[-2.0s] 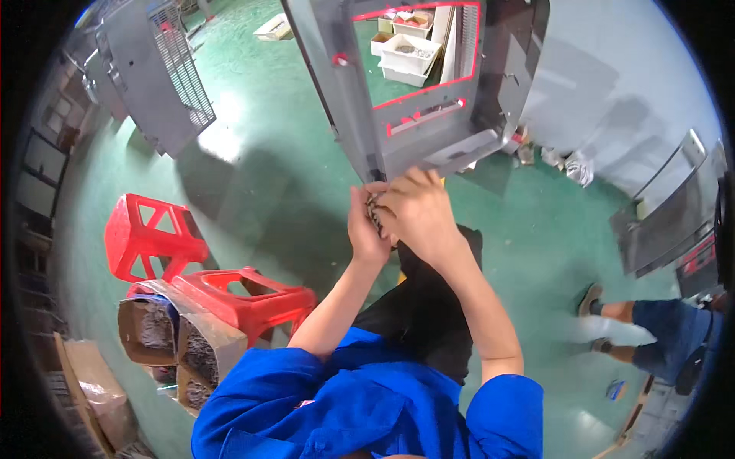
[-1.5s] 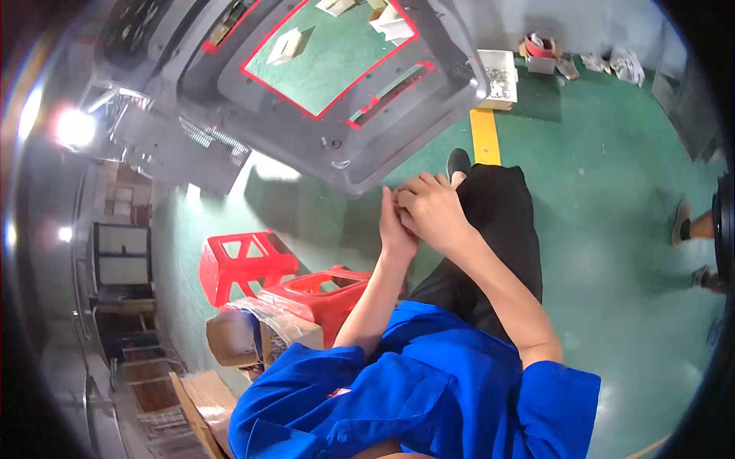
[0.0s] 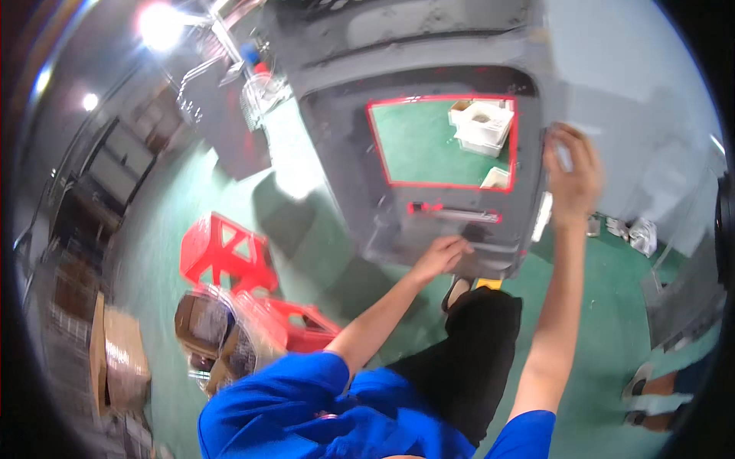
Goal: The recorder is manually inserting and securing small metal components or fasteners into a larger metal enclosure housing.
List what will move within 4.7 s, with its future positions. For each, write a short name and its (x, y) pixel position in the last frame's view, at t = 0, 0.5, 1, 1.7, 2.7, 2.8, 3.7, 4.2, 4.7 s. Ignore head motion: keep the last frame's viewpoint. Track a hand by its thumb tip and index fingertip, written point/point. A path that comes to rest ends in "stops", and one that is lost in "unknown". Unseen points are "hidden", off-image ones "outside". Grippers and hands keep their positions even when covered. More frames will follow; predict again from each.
gray metal housing with red-edged window: (431, 143) (400, 157) (363, 151) (354, 162) (328, 159) stops
gray metal housing with red-edged window: (689, 287) (689, 287) (689, 287) (689, 287) (702, 236) (705, 235) (646, 192) (649, 203) (642, 211)
handful of small metal fasteners: hidden hidden hidden hidden (538, 315) (541, 315) (542, 307) (542, 302) (542, 299)
left hand: (465, 242)/(471, 252) (450, 232)/(459, 245) (431, 214)/(451, 228) (440, 230)/(455, 239) (542, 303)/(550, 302) (544, 304)/(552, 303) (546, 277)/(548, 291) (543, 267)/(550, 286) (558, 295)/(566, 280)
right hand: (553, 140)/(559, 134) (500, 179)/(509, 172) (434, 240)/(436, 232) (485, 237)/(489, 239) unknown

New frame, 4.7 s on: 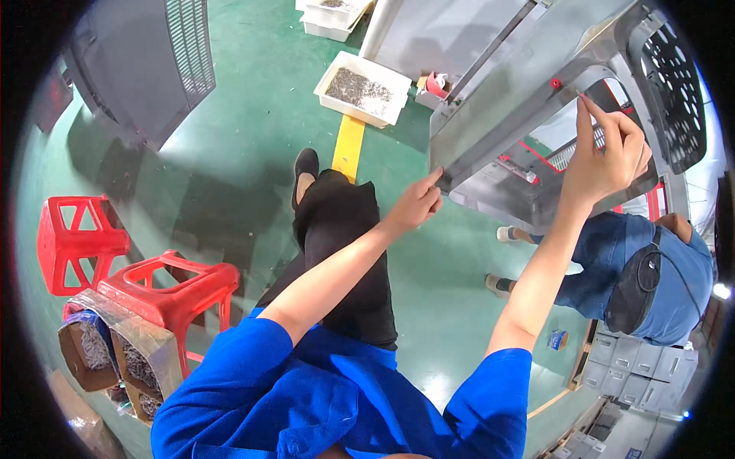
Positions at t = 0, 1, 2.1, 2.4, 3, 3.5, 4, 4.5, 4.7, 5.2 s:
gray metal housing with red-edged window: (551, 120) (530, 94) (468, 98) (470, 98) (474, 87) (458, 48) (419, 3) outside outside outside
handful of small metal fasteners: (420, 195) (419, 189) (378, 193) (388, 194) hidden hidden (302, 153) (293, 152) (291, 156) (290, 161)
left hand: (436, 189)/(442, 171) (413, 156)/(439, 161) (379, 164)/(388, 154) (376, 160)/(396, 157) (358, 150)/(381, 145) (354, 169)/(349, 151) (287, 131)/(295, 117) (276, 133)/(287, 119) (273, 135)/(285, 122) (274, 140)/(286, 126)
right hand: (580, 107)/(587, 106) (450, 163)/(457, 151) (412, 183)/(416, 180) (418, 178)/(421, 175) (382, 185)/(381, 181) (347, 180)/(343, 167) outside outside outside outside

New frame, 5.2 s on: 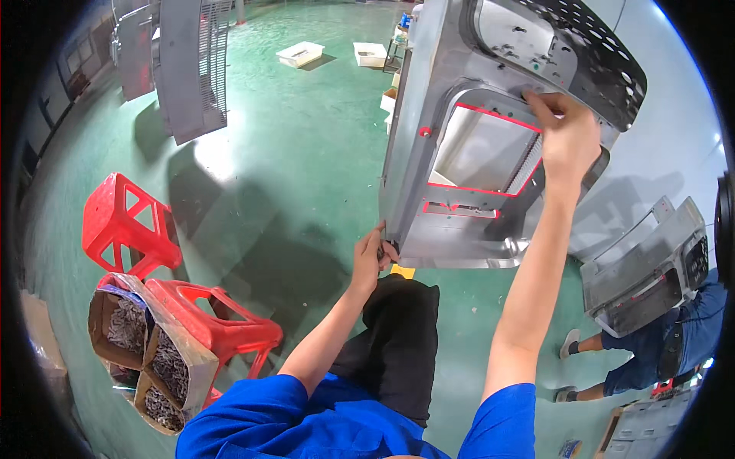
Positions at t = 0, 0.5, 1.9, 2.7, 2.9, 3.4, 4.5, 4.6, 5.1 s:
gray metal housing with red-edged window: (488, 143) (462, 129) (390, 130) (376, 153) (376, 153) (376, 153) (298, 123) stops
handful of small metal fasteners: (382, 251) (371, 266) hidden (378, 290) (367, 301) (368, 291) hidden hidden hidden
left hand: (376, 231)/(384, 222) (359, 243)/(369, 224) (398, 232)/(407, 229) (389, 270)/(403, 270) (377, 281)/(386, 284) (373, 273)/(383, 272) (340, 256)/(338, 228) (345, 259)/(342, 229) (349, 268)/(344, 233)
right hand: (535, 94)/(544, 100) (501, 76)/(509, 81) (525, 62)/(534, 61) (394, 285)/(401, 276) (383, 297)/(393, 290) (395, 276)/(396, 271) (406, 103)/(403, 97) (409, 105)/(408, 99) (405, 108)/(408, 104)

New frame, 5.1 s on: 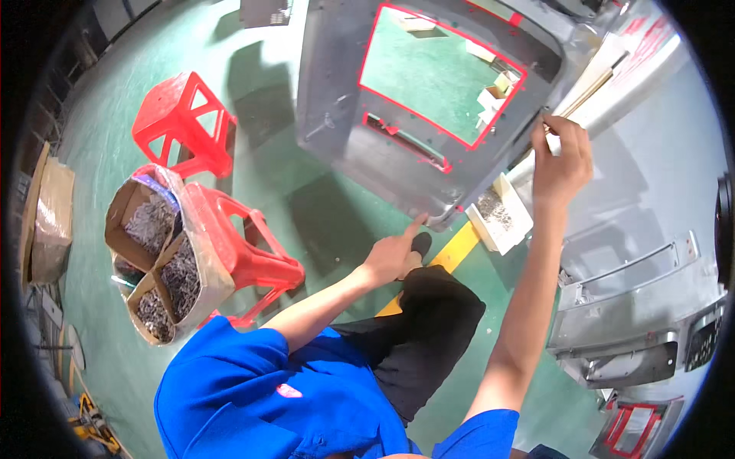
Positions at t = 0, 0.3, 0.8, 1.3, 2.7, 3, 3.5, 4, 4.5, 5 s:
gray metal housing with red-edged window: (431, 86) (431, 75) (403, 60) (373, 42) stops
gray metal housing with red-edged window: (626, 327) (626, 327) (626, 327) (626, 327) (626, 327) (585, 333) (602, 293) (593, 246) (593, 246) (599, 244)
left hand: (410, 248)/(420, 213) (411, 246)/(420, 214) (394, 235)/(401, 203) (392, 223)/(407, 224) (459, 290)/(469, 292) (461, 287)/(472, 291) (455, 281)/(463, 278) (454, 279)/(465, 280) (456, 284)/(469, 284) (491, 307)/(495, 310)
right hand: (542, 122)/(549, 121) (545, 110)/(554, 110) (521, 88)/(527, 88) (394, 250)/(397, 242) (485, 338)/(487, 339) (488, 326)/(491, 327) (483, 307)/(487, 308) (484, 293)/(489, 293) (547, 343)/(549, 345) (630, 346)/(632, 348)

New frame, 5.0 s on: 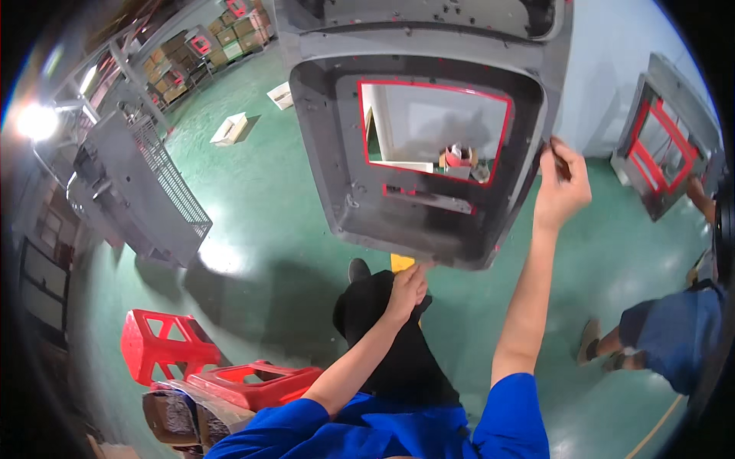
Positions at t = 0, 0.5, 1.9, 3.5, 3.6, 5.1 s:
gray metal housing with red-edged window: (425, 132) (411, 122) (344, 105) (299, 138) (301, 139) (230, 165)
left hand: (424, 268)/(435, 264) (443, 283)/(443, 255) (406, 254)/(412, 242) (345, 235)/(358, 238) (346, 236)/(359, 235) (329, 251)/(340, 245)
right hand: (550, 148)/(555, 146) (546, 126)/(547, 118) (317, 44)/(316, 36) (353, 236)/(343, 229) (351, 231)/(340, 224) (241, 154)/(226, 126)

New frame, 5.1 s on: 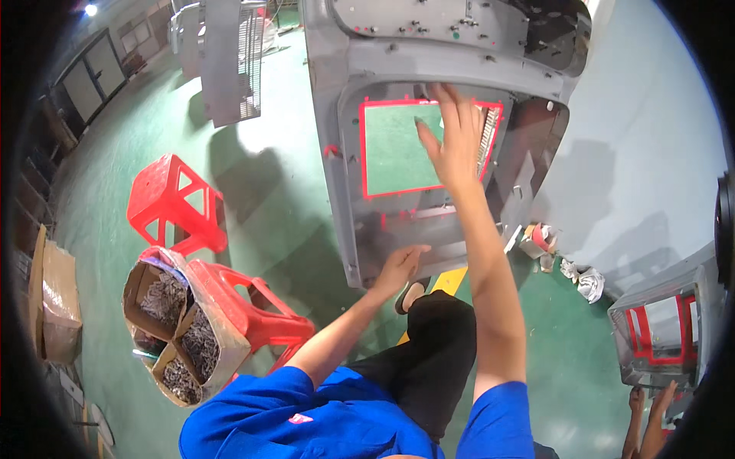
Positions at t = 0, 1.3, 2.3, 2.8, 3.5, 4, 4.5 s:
gray metal housing with red-edged window: (431, 138) (386, 131) stops
gray metal housing with wide red masking: (666, 327) (666, 327) (666, 327) (666, 327) (666, 327) (666, 327) (600, 318)
handful of small silver fasteners: hidden hidden hidden hidden (189, 318) (413, 337) (499, 315)
left hand: (419, 250)/(429, 250) (373, 274)/(383, 272) (203, 344)/(203, 340) (198, 322)/(197, 324) (190, 299)/(190, 317) (437, 313)/(420, 333) (514, 305)/(517, 308)
right hand: (426, 123)/(437, 92) (407, 263)/(411, 260) (387, 259)/(389, 257) (401, 264)/(407, 262) (560, 384)/(562, 384) (595, 413)/(597, 408) (549, 377)/(552, 374)

